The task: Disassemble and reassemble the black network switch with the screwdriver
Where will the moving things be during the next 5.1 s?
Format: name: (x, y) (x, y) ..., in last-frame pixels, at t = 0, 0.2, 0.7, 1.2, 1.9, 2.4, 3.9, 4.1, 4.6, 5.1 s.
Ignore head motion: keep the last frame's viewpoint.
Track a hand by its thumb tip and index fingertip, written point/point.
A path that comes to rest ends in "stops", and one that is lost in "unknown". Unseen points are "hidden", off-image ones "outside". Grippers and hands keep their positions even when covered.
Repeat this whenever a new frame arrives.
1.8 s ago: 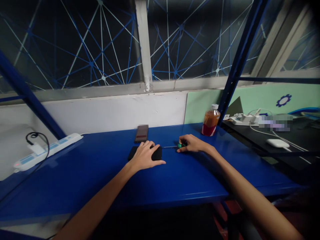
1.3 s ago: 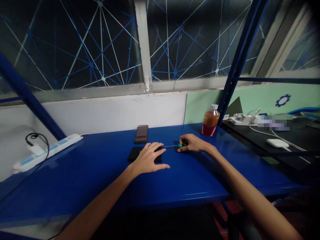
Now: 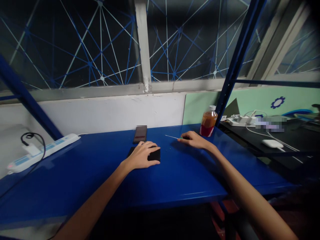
green and black screwdriver: (180, 139) (179, 146) (177, 150) stops
left hand: (160, 163)/(162, 148) (160, 160)/(162, 146) (160, 157)/(161, 146) stops
right hand: (178, 139)/(187, 144) (176, 148)/(186, 150) (176, 153)/(183, 155) (175, 154)/(182, 155) (176, 157)/(181, 155) (173, 150)/(182, 155) (173, 147)/(180, 155) (174, 151)/(181, 156) (176, 159)/(180, 154) (177, 157)/(181, 155)

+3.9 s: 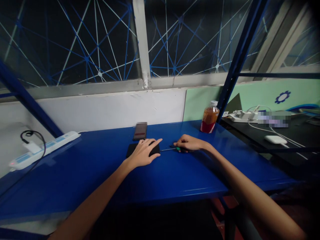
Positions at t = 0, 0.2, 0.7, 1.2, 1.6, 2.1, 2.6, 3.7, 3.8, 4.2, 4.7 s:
right hand: (173, 143)/(181, 152) (174, 148)/(182, 153) (176, 156)/(180, 151) (178, 154)/(181, 152) (175, 148)/(178, 149) (178, 156)/(179, 150) (177, 152)/(181, 151) (175, 150)/(177, 149) (176, 150)/(179, 151) (177, 156)/(177, 149) (178, 155)/(180, 150)

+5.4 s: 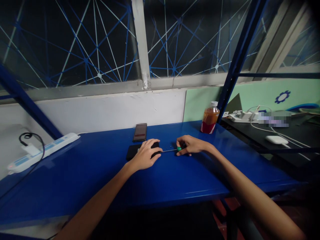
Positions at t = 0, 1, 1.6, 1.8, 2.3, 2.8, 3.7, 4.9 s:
green and black screwdriver: (178, 149) (178, 149) (188, 139) (187, 139) (191, 138) (187, 140) (178, 138) (181, 136)
black network switch casing: (143, 152) (143, 152) (143, 152) (143, 152) (143, 152) (143, 152) (149, 150) (156, 146)
left hand: (160, 154)/(163, 153) (162, 153)/(163, 152) (163, 145)/(165, 146) (166, 148)/(166, 149) (170, 146)/(170, 148) (167, 145)/(172, 143) (156, 158)/(156, 145) (162, 154)/(162, 142)
right hand: (178, 156)/(179, 150) (179, 156)/(181, 148) (182, 145)/(186, 141) (182, 146)/(186, 141) (183, 145)/(187, 141) (182, 146)/(186, 143) (181, 140)/(181, 137) (182, 139)/(182, 137)

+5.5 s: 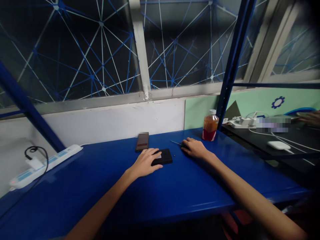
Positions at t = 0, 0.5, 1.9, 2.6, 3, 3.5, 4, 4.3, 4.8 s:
left hand: (163, 166)/(163, 153) (154, 161)/(155, 152) (156, 165)/(153, 157) (158, 166)/(153, 158) (159, 169)/(154, 158) (160, 169)/(153, 159) (160, 170)/(153, 160) (160, 172)/(153, 160) (159, 168)/(154, 156)
right hand: (183, 148)/(184, 144) (176, 145)/(175, 137) (163, 165)/(163, 156) (162, 167)/(161, 157) (161, 170)/(162, 158) (162, 170)/(162, 159) (165, 170)/(163, 158) (165, 171)/(162, 157) (163, 173)/(161, 154)

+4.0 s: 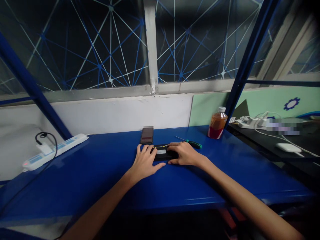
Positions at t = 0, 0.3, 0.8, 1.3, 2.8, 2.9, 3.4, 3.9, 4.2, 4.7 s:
switch base plate with green circuit board: (161, 154) (161, 154) (160, 155) (161, 157) (160, 158) (161, 158) (161, 160) stops
left hand: (164, 163)/(157, 153) (164, 165)/(157, 153) (164, 161)/(158, 149) (165, 169)/(158, 151) (163, 166)/(158, 151) (163, 166)/(158, 152) (163, 170)/(157, 155) (163, 171)/(157, 155) (163, 173)/(157, 155) (161, 176)/(158, 156)
right hand: (169, 163)/(168, 152) (170, 165)/(166, 151) (167, 166)/(166, 148) (168, 167)/(167, 150) (168, 167)/(167, 149) (169, 168)/(167, 150) (170, 170)/(168, 152) stops

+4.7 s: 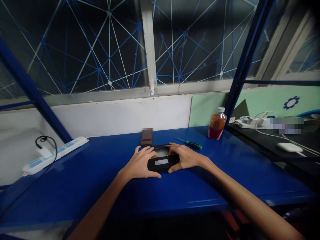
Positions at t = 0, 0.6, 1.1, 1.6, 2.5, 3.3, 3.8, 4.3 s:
switch base plate with green circuit board: (162, 164) (161, 158) (159, 154) (160, 152) (161, 153) (165, 166) (164, 170) (161, 165)
left hand: (161, 179)/(158, 159) (159, 164)/(156, 157) (154, 158)/(152, 151) (149, 153)/(148, 149) (148, 148)/(148, 147) (151, 157)/(151, 161) (151, 161)/(149, 165) (149, 157)/(148, 160)
right hand: (172, 173)/(170, 158) (168, 158)/(168, 156) (172, 155)/(170, 149) (172, 149)/(169, 145) (172, 146)/(171, 144) (175, 154)/(175, 155) (173, 159)/(176, 159) (170, 154)/(172, 153)

